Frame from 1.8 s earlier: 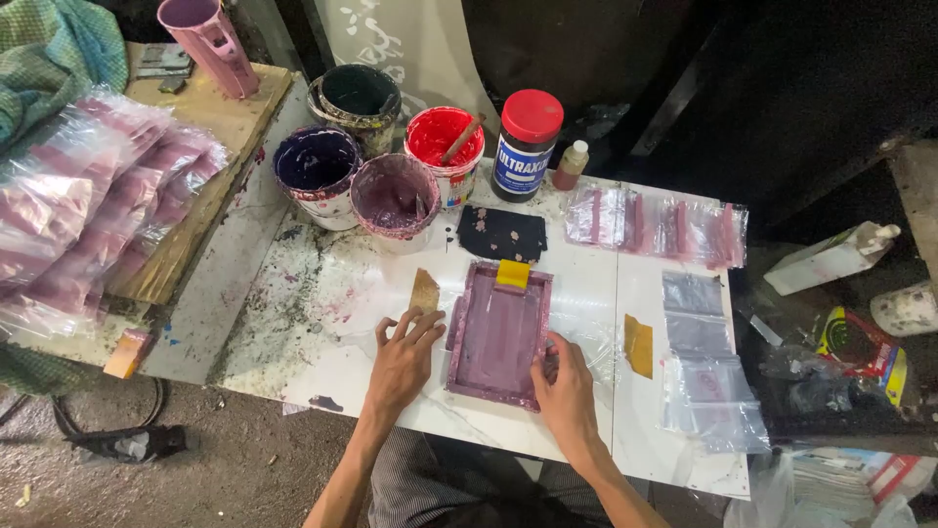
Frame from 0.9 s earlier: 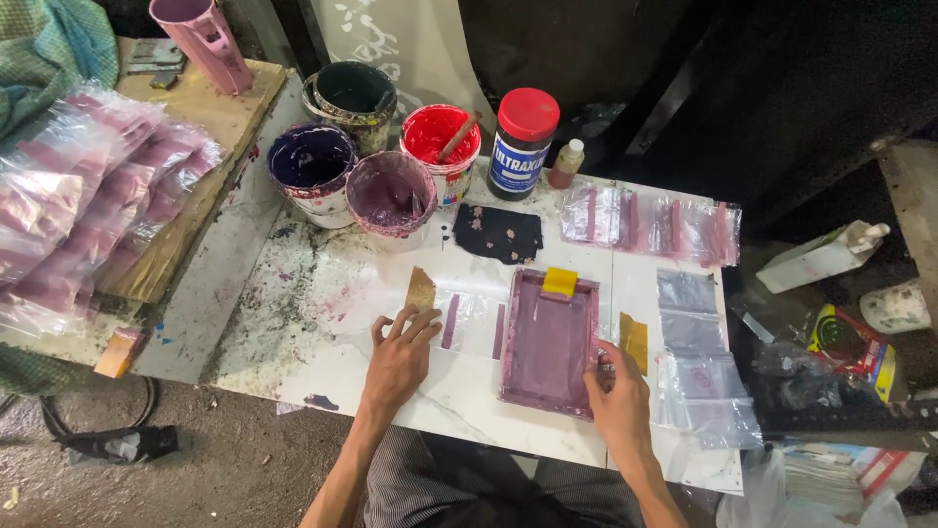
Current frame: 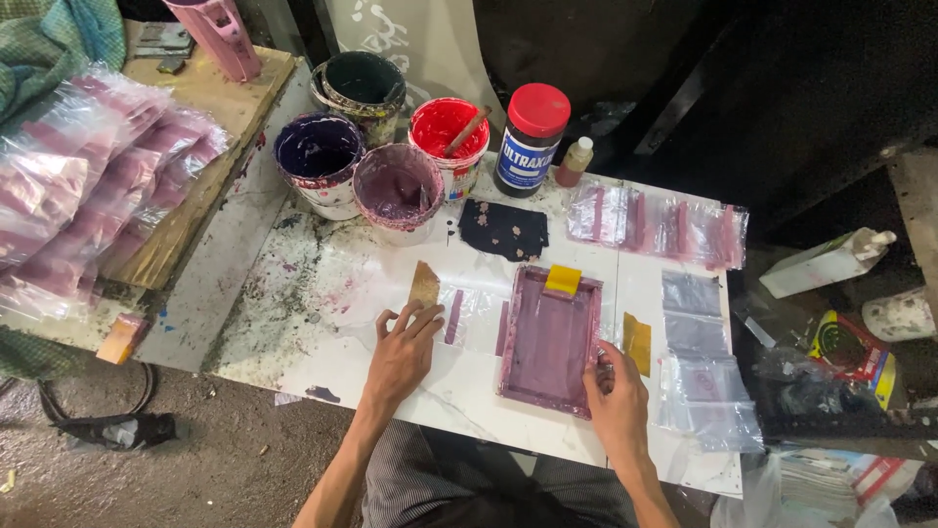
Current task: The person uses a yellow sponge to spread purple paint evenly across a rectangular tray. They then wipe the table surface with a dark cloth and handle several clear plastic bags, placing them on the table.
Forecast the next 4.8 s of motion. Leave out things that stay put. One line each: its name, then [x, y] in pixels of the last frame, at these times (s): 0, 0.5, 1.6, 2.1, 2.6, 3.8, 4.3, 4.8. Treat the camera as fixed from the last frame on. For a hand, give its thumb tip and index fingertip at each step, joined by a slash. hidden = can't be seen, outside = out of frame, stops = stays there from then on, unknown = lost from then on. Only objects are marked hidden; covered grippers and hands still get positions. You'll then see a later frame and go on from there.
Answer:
yellow sponge squeegee: [563, 280] [563, 280] [563, 280] [563, 280] [563, 280] [558, 299] [560, 347] [558, 288]
left hand: [422, 335]/[441, 326] [422, 336]/[441, 326] [422, 336]/[442, 325] [421, 336]/[440, 325] [419, 337]/[442, 318] [531, 399]/[517, 343] stops
right hand: [589, 368]/[599, 343] [589, 369]/[598, 344] [588, 367]/[597, 342] [588, 366]/[597, 341] [599, 358]/[612, 334] [565, 308]/[553, 294] [570, 361]/[558, 345] [564, 295]/[557, 288]

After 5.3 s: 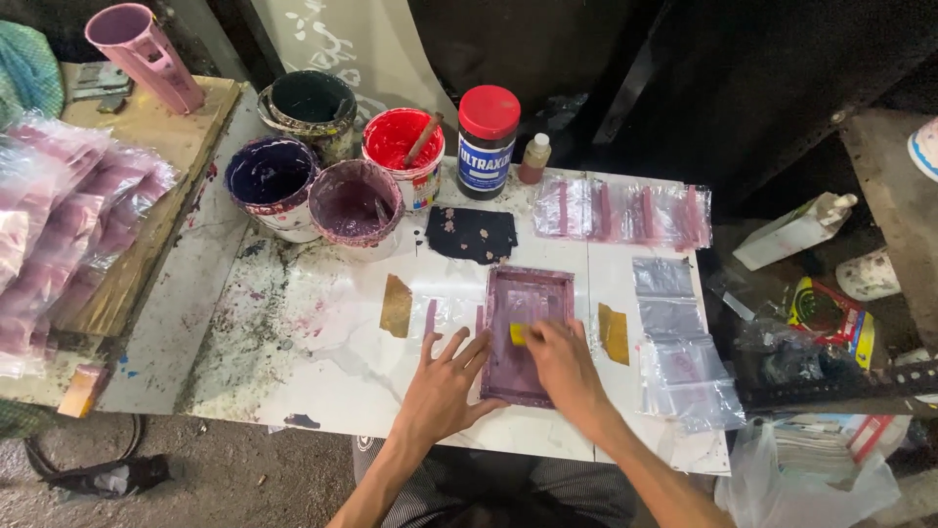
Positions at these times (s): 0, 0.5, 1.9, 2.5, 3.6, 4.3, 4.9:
yellow sponge squeegee: [522, 334] [537, 294] [518, 287] [519, 378] [526, 329] [543, 330] [532, 283]
right hand: [535, 354]/[523, 336] [546, 302]/[535, 293] [538, 297]/[517, 282] [543, 389]/[522, 368] [543, 345]/[529, 325] [549, 331]/[543, 314] [538, 287]/[530, 277]

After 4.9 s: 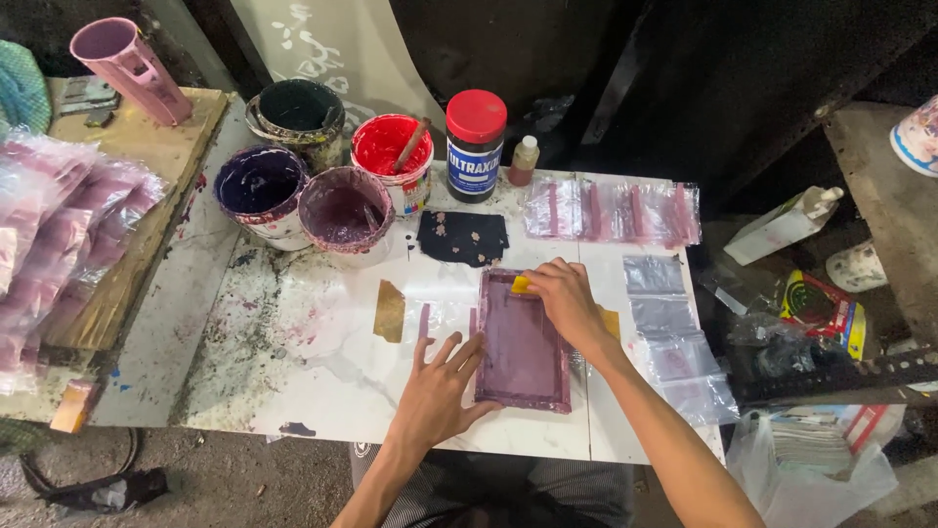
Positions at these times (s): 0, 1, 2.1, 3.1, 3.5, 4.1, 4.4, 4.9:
purple rectangular screen-printing tray: [523, 340] [522, 341] [520, 339] [521, 339] [521, 340] [527, 339] [555, 335] [571, 339]
yellow sponge squeegee: [525, 285] [528, 279] [528, 279] [528, 279] [528, 279] [531, 278] [558, 275] [576, 281]
left hand: [504, 405]/[482, 350] [417, 353]/[422, 329] [447, 358]/[447, 352] [452, 350]/[445, 359] stops
right hand: [531, 288]/[522, 279] [574, 357]/[578, 329] [557, 372]/[567, 338] [556, 371]/[566, 337] [557, 371]/[565, 338] [562, 368]/[571, 335] [590, 364]/[601, 332] [611, 373]/[619, 338]

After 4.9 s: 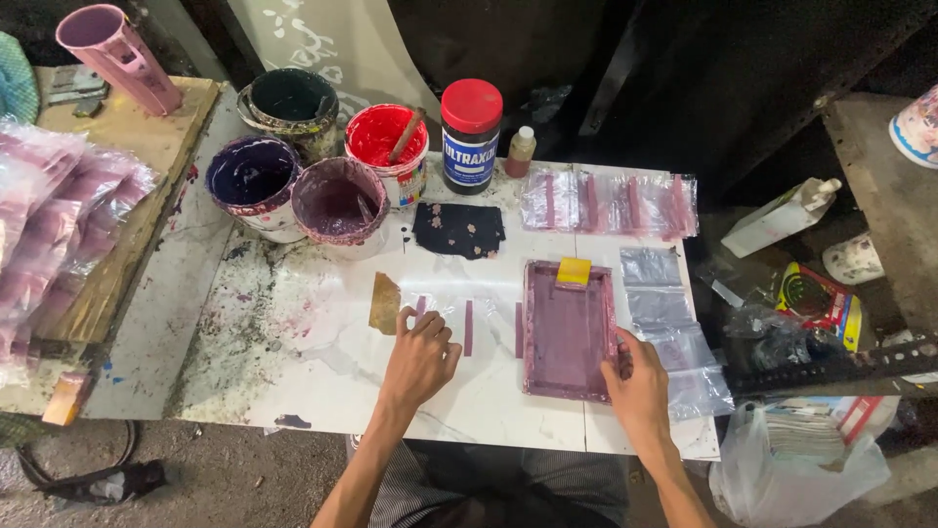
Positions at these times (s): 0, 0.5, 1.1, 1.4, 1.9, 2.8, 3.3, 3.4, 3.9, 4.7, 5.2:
left hand: [450, 340]/[444, 348] [450, 341]/[444, 349] [451, 341]/[443, 349] [450, 341]/[443, 349] [448, 341]/[444, 349] [448, 341]/[443, 349] [447, 341]/[444, 349] [448, 341]/[444, 350] [447, 340]/[445, 346] [445, 330]/[450, 331] [556, 399]/[533, 340]
right hand: [608, 363]/[616, 329] [608, 365]/[616, 330] [608, 365]/[616, 329] [608, 364]/[616, 329] [608, 364]/[616, 329] [609, 368]/[618, 333] [608, 369]/[617, 332] [609, 367]/[617, 332] [608, 369]/[617, 332] [609, 363]/[625, 329] [586, 272]/[578, 253]

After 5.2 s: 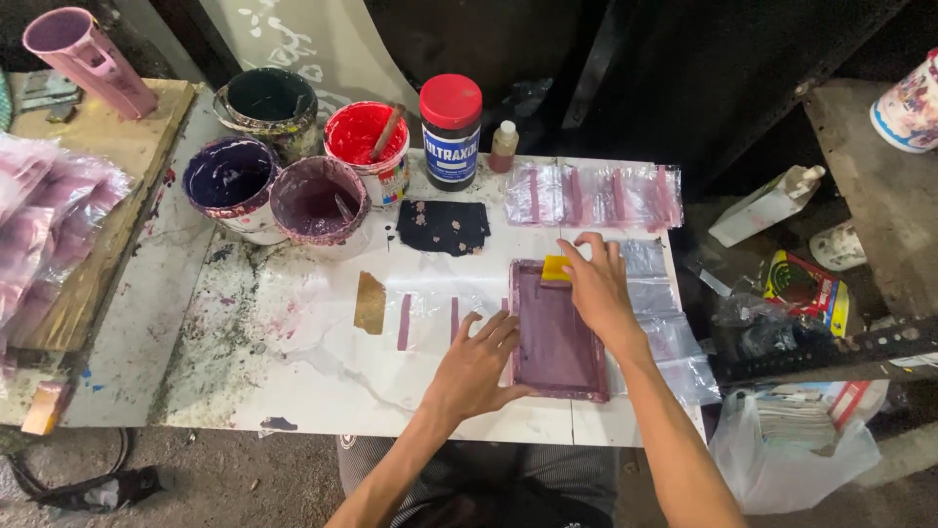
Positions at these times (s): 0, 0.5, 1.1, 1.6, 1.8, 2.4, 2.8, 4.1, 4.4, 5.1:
yellow sponge squeegee: [557, 268] [554, 279] [556, 366] [550, 279] [551, 301] [556, 301] [559, 313] [543, 334] [549, 379] [548, 313]
right hand: [568, 267]/[560, 248] [562, 282]/[556, 276] [598, 385]/[556, 363] [557, 283]/[549, 283] [556, 313]/[552, 312] [571, 309]/[558, 311] [575, 329]/[568, 321] [561, 344]/[552, 347] [578, 386]/[549, 379] [556, 321]/[542, 324]

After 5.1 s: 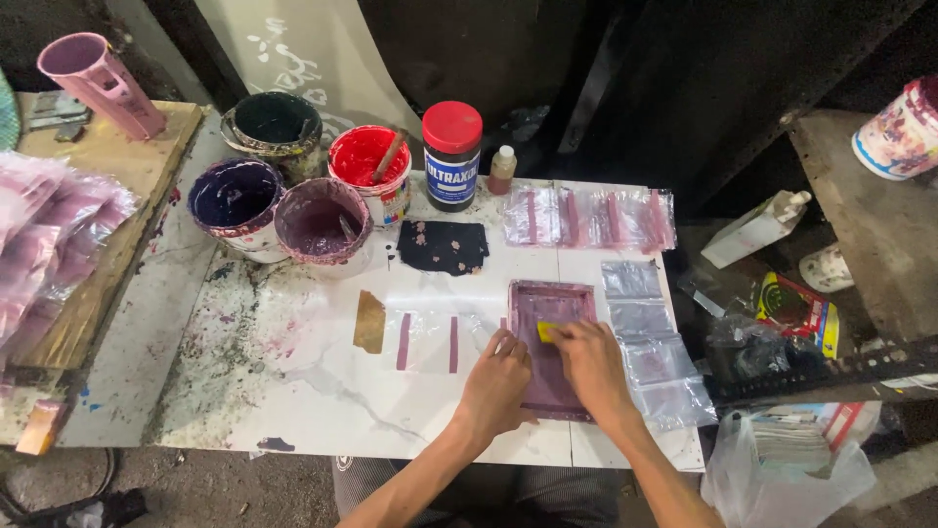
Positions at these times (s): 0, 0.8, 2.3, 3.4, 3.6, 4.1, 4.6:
yellow sponge squeegee: [548, 331] [547, 346] [553, 292] stops
left hand: [534, 425]/[520, 365] [535, 424]/[521, 366] [536, 423]/[522, 366] [467, 369]/[480, 367] [468, 366]/[481, 375] [478, 360]/[483, 375] [478, 358]/[484, 375]
right hand: [557, 339]/[543, 343] [562, 353]/[550, 360] [562, 291]/[553, 283] [596, 387]/[602, 356] stops

